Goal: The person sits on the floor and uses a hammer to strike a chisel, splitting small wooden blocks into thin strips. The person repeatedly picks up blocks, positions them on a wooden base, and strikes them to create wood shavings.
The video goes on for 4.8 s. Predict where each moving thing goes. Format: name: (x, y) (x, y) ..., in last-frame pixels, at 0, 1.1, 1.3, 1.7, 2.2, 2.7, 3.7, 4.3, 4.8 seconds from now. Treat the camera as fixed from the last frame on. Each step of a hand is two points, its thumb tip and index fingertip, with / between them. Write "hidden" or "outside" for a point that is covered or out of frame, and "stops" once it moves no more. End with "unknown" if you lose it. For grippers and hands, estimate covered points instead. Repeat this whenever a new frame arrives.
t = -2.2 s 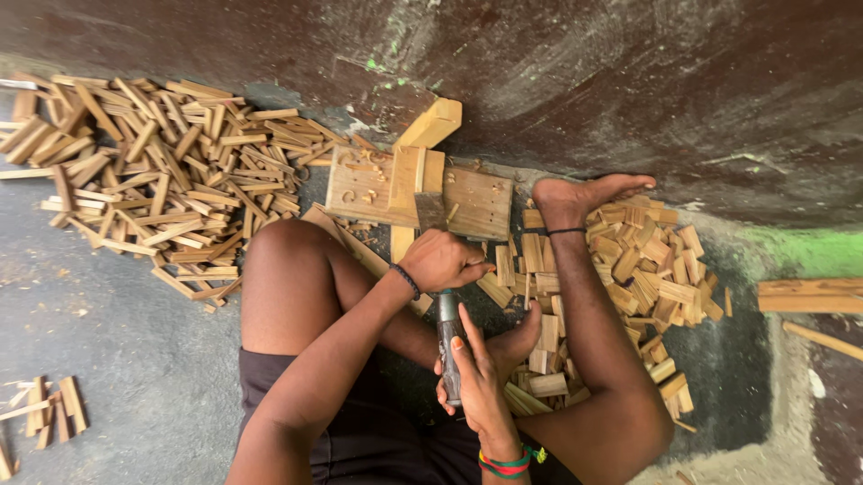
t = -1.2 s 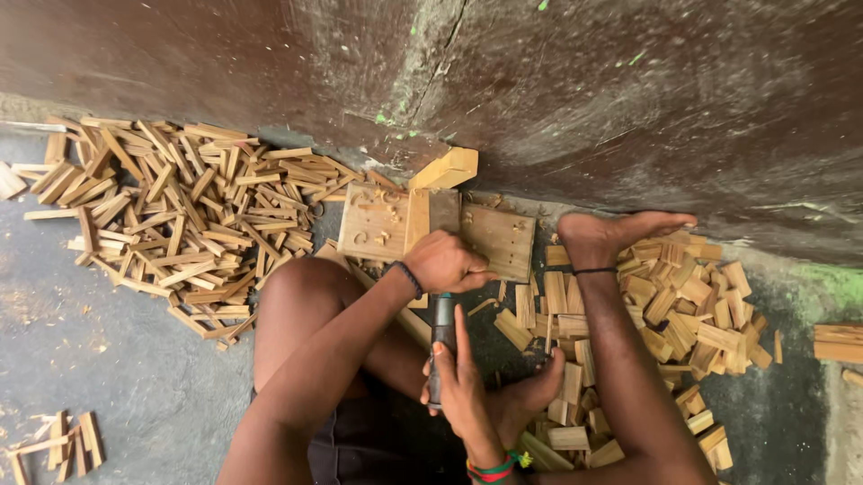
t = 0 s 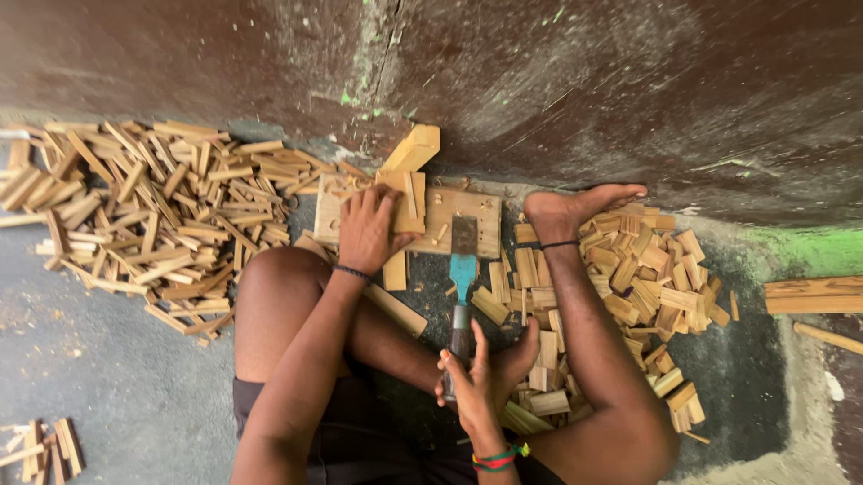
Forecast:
wide chisel with teal blade and dark handle: (461, 302) (469, 308) (472, 309) (464, 309) (432, 317) (432, 315) (427, 304) (426, 291) (424, 271)
left hand: (416, 237)/(397, 190) (408, 222)/(393, 190) (405, 223)/(393, 190) (440, 248)/(417, 197) (473, 299)/(451, 293) (475, 296)/(444, 291) (471, 289)/(440, 280) (468, 269)/(447, 266) (469, 252)/(438, 244)
right hand: (443, 354)/(469, 323) (460, 366)/(488, 331) (463, 367)/(488, 335) (462, 368)/(481, 335) (445, 374)/(454, 341) (448, 370)/(455, 338) (427, 362)/(446, 324) (423, 342)/(443, 306) (420, 322)/(439, 289)

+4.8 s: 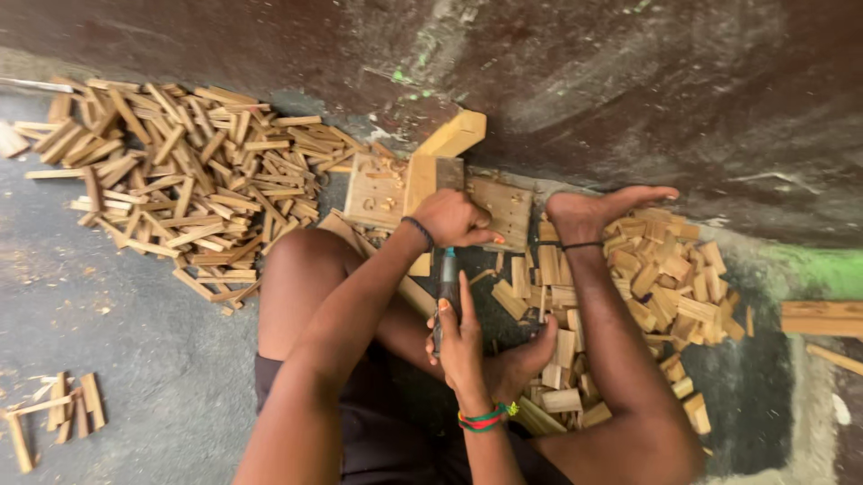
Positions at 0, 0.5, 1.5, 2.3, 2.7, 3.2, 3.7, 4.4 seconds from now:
wide chisel with teal blade and dark handle: (449, 256) (467, 290) (456, 291) (448, 281) (453, 259) (445, 256) (465, 284) (501, 295)
left hand: (495, 240)/(464, 230) (513, 280)/(493, 272) (497, 270)/(472, 269) (494, 265)/(460, 262) (498, 237)/(466, 236) (494, 241)/(472, 234) (510, 270)/(487, 266) (440, 214)/(436, 191)
right hand: (442, 305)/(461, 275) (472, 345)/(483, 312) (453, 343)/(469, 309) (442, 336)/(465, 300) (443, 313)/(467, 277) (444, 298)/(456, 271) (463, 334)/(477, 305) (487, 339)/(507, 319)

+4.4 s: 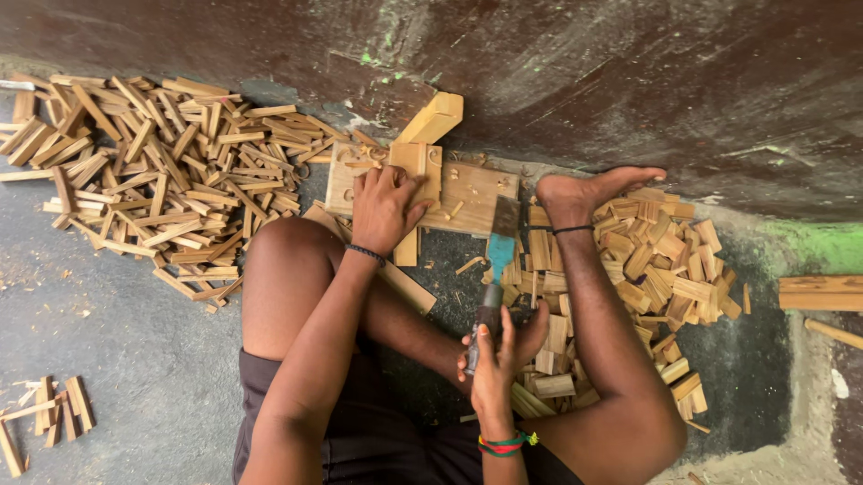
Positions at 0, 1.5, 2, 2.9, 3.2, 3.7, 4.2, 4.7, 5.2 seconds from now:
wide chisel with teal blade and dark handle: (495, 283) (488, 287) (451, 292) (438, 280) (434, 252) (435, 247) (488, 281) (489, 285) (459, 292)
left hand: (428, 202)/(423, 178) (459, 219)/(433, 167) (494, 278)/(469, 270) (477, 269)/(453, 264) (475, 248)/(451, 241) (484, 238)/(461, 224) (451, 234)/(447, 209) (417, 211)/(402, 168) (492, 282)/(488, 241)
right hand: (482, 329)/(501, 307) (483, 342)/(502, 313) (458, 350)/(469, 316) (428, 346)/(453, 310) (420, 318)/(445, 283) (437, 292)/(451, 264) (505, 330)/(484, 313) (485, 341)/(502, 309) (466, 351)/(481, 315)

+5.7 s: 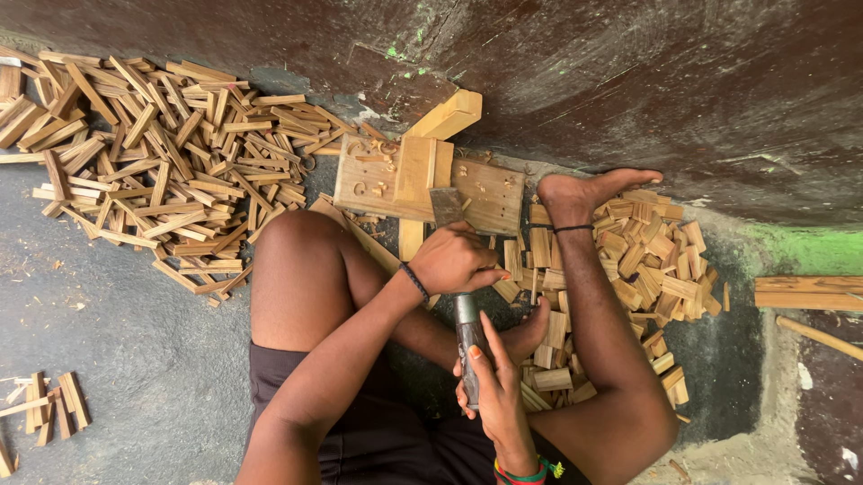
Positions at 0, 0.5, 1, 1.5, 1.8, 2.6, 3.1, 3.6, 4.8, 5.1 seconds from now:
wide chisel with teal blade and dark handle: (462, 294) (460, 292) (453, 288) (446, 280) (447, 267) (442, 237) (482, 280) (478, 281) (480, 291) (460, 289)
left hand: (503, 279)/(483, 270) (498, 271)/(482, 263) (492, 269)/(474, 261) (486, 260)/(466, 252) (486, 249)/(467, 240) (482, 218)/(470, 210) (434, 200)/(429, 171) (434, 196)/(435, 176) (463, 209)/(442, 151) (515, 276)/(514, 238)
right hand: (473, 351)/(483, 314) (471, 351)/(481, 313) (454, 349)/(471, 310) (441, 339)/(462, 300) (438, 326)/(460, 289) (438, 284)/(453, 255) (469, 328)/(485, 305) (465, 331)/(485, 305) (471, 347)/(490, 316) (463, 347)/(475, 314)

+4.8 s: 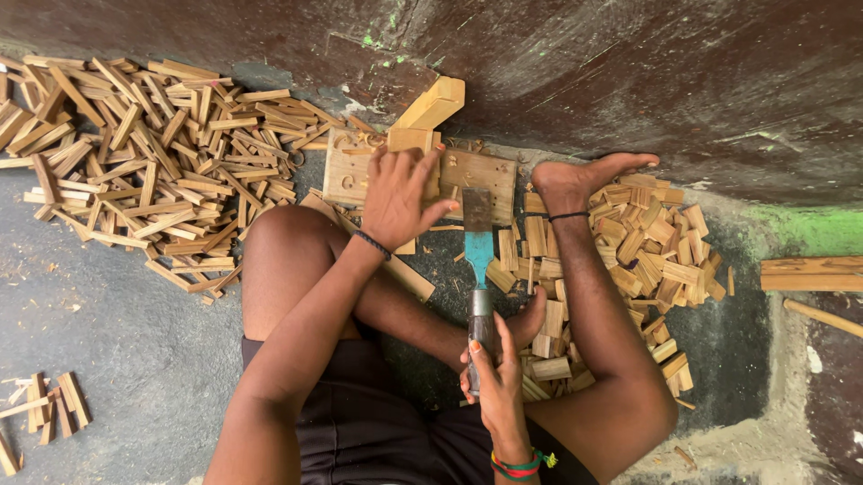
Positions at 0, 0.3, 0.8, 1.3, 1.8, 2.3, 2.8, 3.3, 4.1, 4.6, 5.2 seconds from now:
wide chisel with teal blade and dark handle: (481, 287) (461, 286) (461, 286) (461, 284) (454, 280) (448, 267) (452, 232) (485, 263) (487, 289) stops
left hand: (461, 205)/(437, 146) (516, 271)/(514, 232) (511, 268)/(494, 253) (509, 254)/(475, 254) (499, 245)/(475, 248) (498, 237)/(469, 238) (503, 200)/(474, 198) (440, 208)/(441, 188) (441, 193)/(430, 163) (434, 189)/(417, 165) (434, 189)/(422, 154)
right hand: (474, 344)/(492, 312) (465, 344)/(477, 310) (473, 340)/(478, 310) (467, 340)/(472, 311) (450, 338)/(462, 309) (442, 325)/(456, 295) (443, 284)/(452, 260) (484, 313)/(483, 296) (480, 332)/(485, 316) stops

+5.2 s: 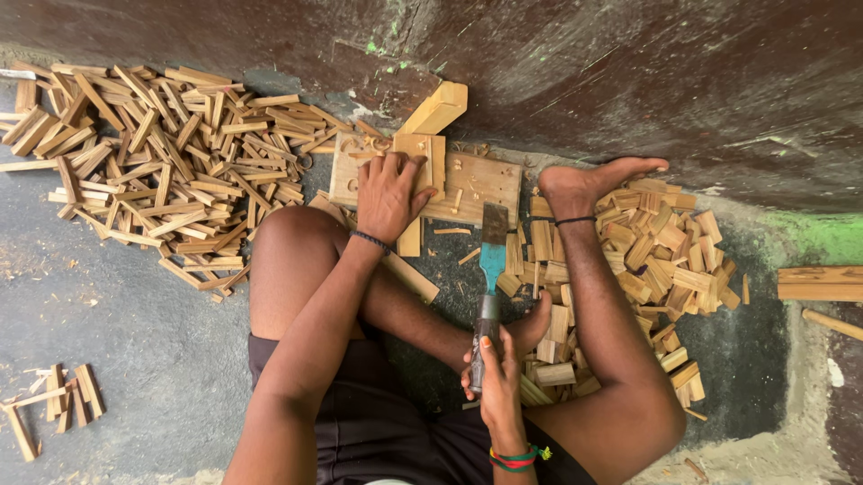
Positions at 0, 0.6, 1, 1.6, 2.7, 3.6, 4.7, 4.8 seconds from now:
wide chisel with teal blade and dark handle: (491, 292) (464, 292) (457, 286) (444, 249) (485, 254) (487, 287) (443, 281) (443, 279)
left hand: (433, 191)/(421, 155) (505, 270)/(490, 252) (492, 261)/(482, 254) (475, 224)/(463, 218) (413, 181)/(403, 142) (430, 189)/(408, 150) (483, 263)/(466, 256) (484, 259)/(466, 253)
right hand: (485, 338)/(491, 320) (471, 346)/(475, 322) (466, 341)/(465, 323) (446, 302)/(447, 289) (471, 302)/(474, 294) (465, 335)/(481, 314) (446, 339)/(457, 305) (447, 336)/(459, 301)

